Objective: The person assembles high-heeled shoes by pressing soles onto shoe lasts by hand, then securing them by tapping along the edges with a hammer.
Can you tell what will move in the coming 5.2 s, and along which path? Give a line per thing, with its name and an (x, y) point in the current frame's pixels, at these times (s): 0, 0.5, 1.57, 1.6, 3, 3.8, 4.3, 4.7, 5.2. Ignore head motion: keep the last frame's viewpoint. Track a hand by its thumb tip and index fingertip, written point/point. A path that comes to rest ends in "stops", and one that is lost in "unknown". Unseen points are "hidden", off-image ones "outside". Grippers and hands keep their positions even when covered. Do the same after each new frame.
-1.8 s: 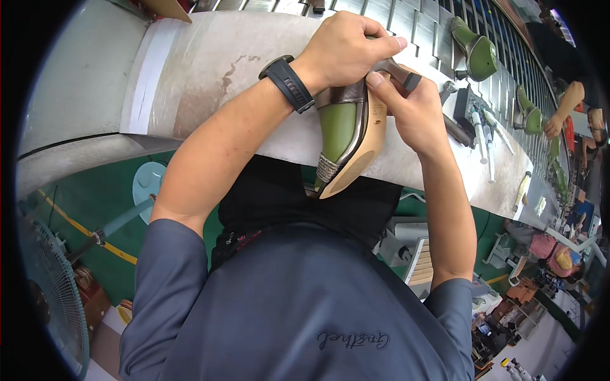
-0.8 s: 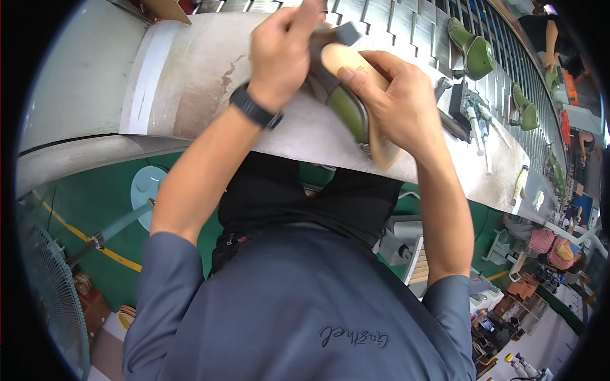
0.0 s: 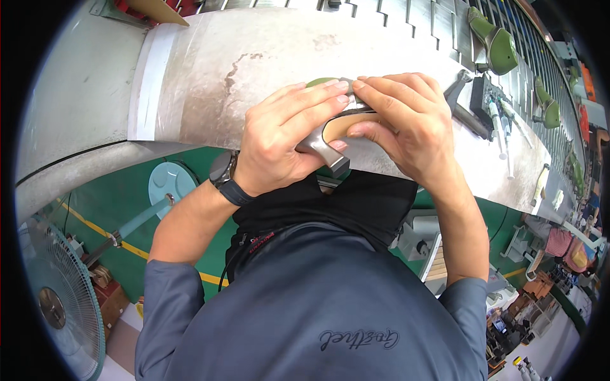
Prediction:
green-lasted metallic high-heeled shoe with tan sole: (348, 112) (354, 113) (377, 102) (377, 101) (391, 100) (393, 102) (376, 96) (378, 92) (373, 96)
dark cobbler's hammer: (457, 101) (457, 101) (452, 137) (457, 146) (492, 96) (455, 146) (433, 147) (406, 167) (417, 158)
left hand: (342, 138)/(348, 94) (347, 145)/(352, 109) (391, 117)/(421, 60) (390, 117)/(419, 61) (396, 126)/(415, 58) (398, 125)/(417, 59) (358, 141)/(384, 58) (365, 133)/(385, 55) (357, 139)/(378, 58)
right hand: (354, 127)/(361, 85) (360, 128)/(368, 96) (445, 127)/(447, 101) (436, 130)/(442, 106) (461, 76)/(457, 67) (425, 139)/(438, 119) (412, 142)/(423, 119) (369, 161)/(381, 132) (389, 147)/(401, 119)

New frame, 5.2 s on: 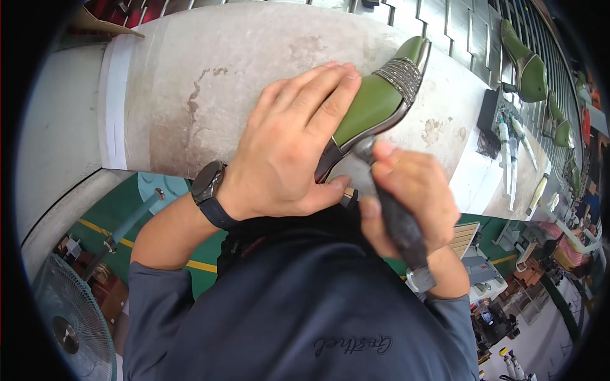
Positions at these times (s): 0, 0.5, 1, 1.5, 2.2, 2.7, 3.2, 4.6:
green-lasted metallic high-heeled shoe with tan sole: (353, 119) (362, 117) (378, 119) (408, 54) (392, 196) (299, 121) (292, 121) (300, 116)
dark cobbler's hammer: (396, 217) (401, 215) (488, 135) (462, 99) (547, 286) (400, 203) (407, 206) (427, 194)
left hand: (332, 167)/(360, 70) (346, 168)/(368, 71) (384, 127)/(391, 57) (431, 111)/outside (427, 213)/(539, 195) (337, 191)/(317, 162) (335, 196)/(322, 170) (319, 186)/(322, 179)
right hand: (368, 186)/(384, 161) (360, 201)/(365, 172) (462, 105)/(453, 87) (454, 69)/(446, 64) (522, 348)/(553, 257) (373, 199)/(370, 178) (375, 210)/(372, 183) (385, 196)/(373, 166)

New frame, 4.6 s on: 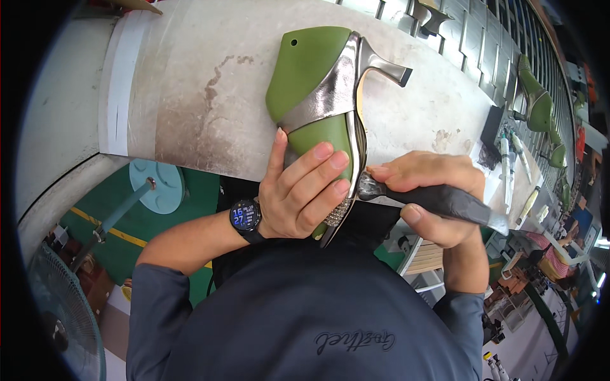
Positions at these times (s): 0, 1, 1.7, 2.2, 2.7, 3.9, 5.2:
green-lasted metallic high-heeled shoe with tan sole: (324, 116) (332, 125) (322, 115) (324, 113) (352, 112) (533, 55) (521, 66)
dark cobbler's hammer: (440, 201) (438, 130) (436, 199) (458, 279) (514, 223) (449, 134) (449, 134)
left hand: (336, 187)/(344, 181) (344, 199)/(351, 196) (334, 181)/(341, 171) (351, 191)/(343, 163) (376, 195)/(374, 161) (330, 113)/(332, 81) unknown
right hand: (405, 201)/(399, 172) (400, 121)/(396, 95) (387, 204)/(381, 178) (435, 293)/(450, 237) (509, 207)/(505, 172) (536, 55)/(532, 50) (478, 47)/(484, 36)

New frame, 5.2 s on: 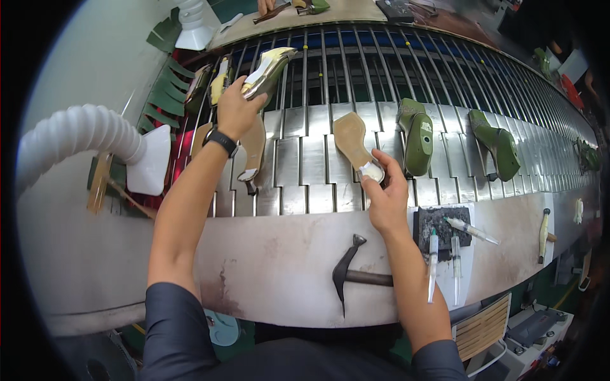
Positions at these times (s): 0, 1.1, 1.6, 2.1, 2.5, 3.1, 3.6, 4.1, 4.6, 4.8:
green-lasted metallic shoe upper with glued bottom: (265, 74) (225, 274) (225, 274) (228, 269) (209, 275) (244, 329) (218, 348) (216, 347) (215, 350) (221, 346)
tan sole with metallic heel: (356, 146) (341, 204) (336, 230) (327, 219) (351, 256) (340, 312) (308, 313) (307, 314) (309, 319) (316, 291)
left hand: (265, 95)/(248, 78) (254, 340)/(261, 344) (240, 337)/(258, 348) (217, 279)/(203, 262) (191, 287)/(192, 262) (210, 345)/(202, 319) outside/(205, 351) outside/(205, 357) outside/(202, 360) (161, 347)/(198, 335)
right hand: (363, 173)/(371, 152) (286, 257)/(289, 270) (292, 280)/(307, 301) (296, 293)/(305, 285) (343, 336)/(345, 326) outside/(272, 366) (257, 377)/(253, 363) (252, 379)/(242, 371) (251, 379)/(242, 372) (246, 369)/(243, 355)

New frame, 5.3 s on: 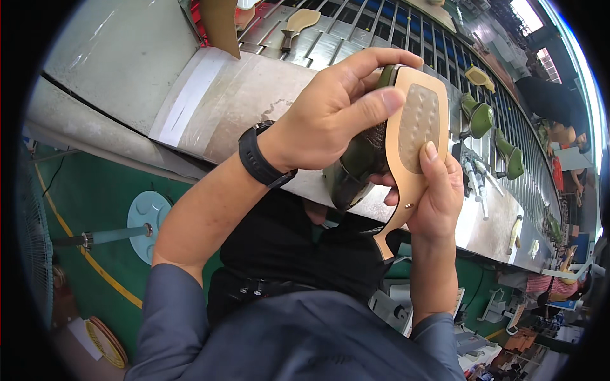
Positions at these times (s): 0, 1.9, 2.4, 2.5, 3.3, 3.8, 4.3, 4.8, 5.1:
green-lasted metallic shoe upper with glued bottom: (362, 152) (299, 172) (333, 183) (370, 204) (324, 195) (315, 184) (315, 184) (330, 173) (332, 174)
tan sole with metallic heel: (416, 143) (274, 194) (327, 217) (385, 232) (345, 209) (332, 204) (329, 201) (348, 183) (348, 181)
left hand: (402, 94)/(418, 64) (320, 197)/(272, 129) (333, 152)/(316, 142) (396, 164)/(377, 171) (362, 125)/(360, 137) (304, 110)/(356, 136) (331, 97)/(356, 126) (369, 94)/(363, 111) (355, 70)/(366, 104)
right hand: (431, 141)/(400, 131) (306, 222)/(323, 230) (348, 221)/(381, 197) (354, 232)/(416, 145) (359, 178)/(366, 149) (348, 173)/(353, 157) (343, 158)/(347, 141) (347, 154)/(358, 164) (344, 152)/(359, 165)

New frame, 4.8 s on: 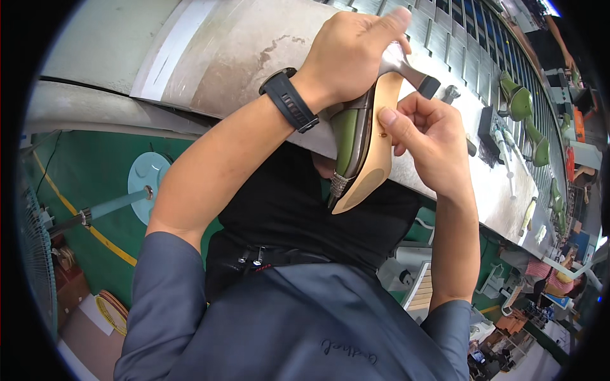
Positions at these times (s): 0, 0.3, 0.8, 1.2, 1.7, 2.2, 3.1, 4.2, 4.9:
green-lasted metallic shoe upper with glued bottom: (353, 129) (355, 129) (365, 128) (367, 126) (367, 128) (357, 93) (357, 116) (355, 115) (357, 110)
tan sole with metallic heel: (378, 143) (380, 141) (391, 138) (393, 137) (394, 133) (364, 103) (360, 144) (359, 141) (355, 151)
left hand: (411, 35)/(400, 56) (397, 1)/(404, 48) (400, 8)/(403, 49) (408, 12)/(392, 58) (409, 13)/(403, 50) (330, 81)/(308, 47) (339, 161)/(347, 102) (346, 155)/(359, 114) (349, 159)/(363, 119)
right hand: (380, 107)/(392, 120) (377, 104)/(393, 121) (396, 76)/(391, 88) (384, 83)/(387, 80) (380, 130)/(387, 91) (368, 124)/(393, 74) (357, 150)/(374, 83) (365, 148)/(372, 94) (375, 143)/(379, 93)

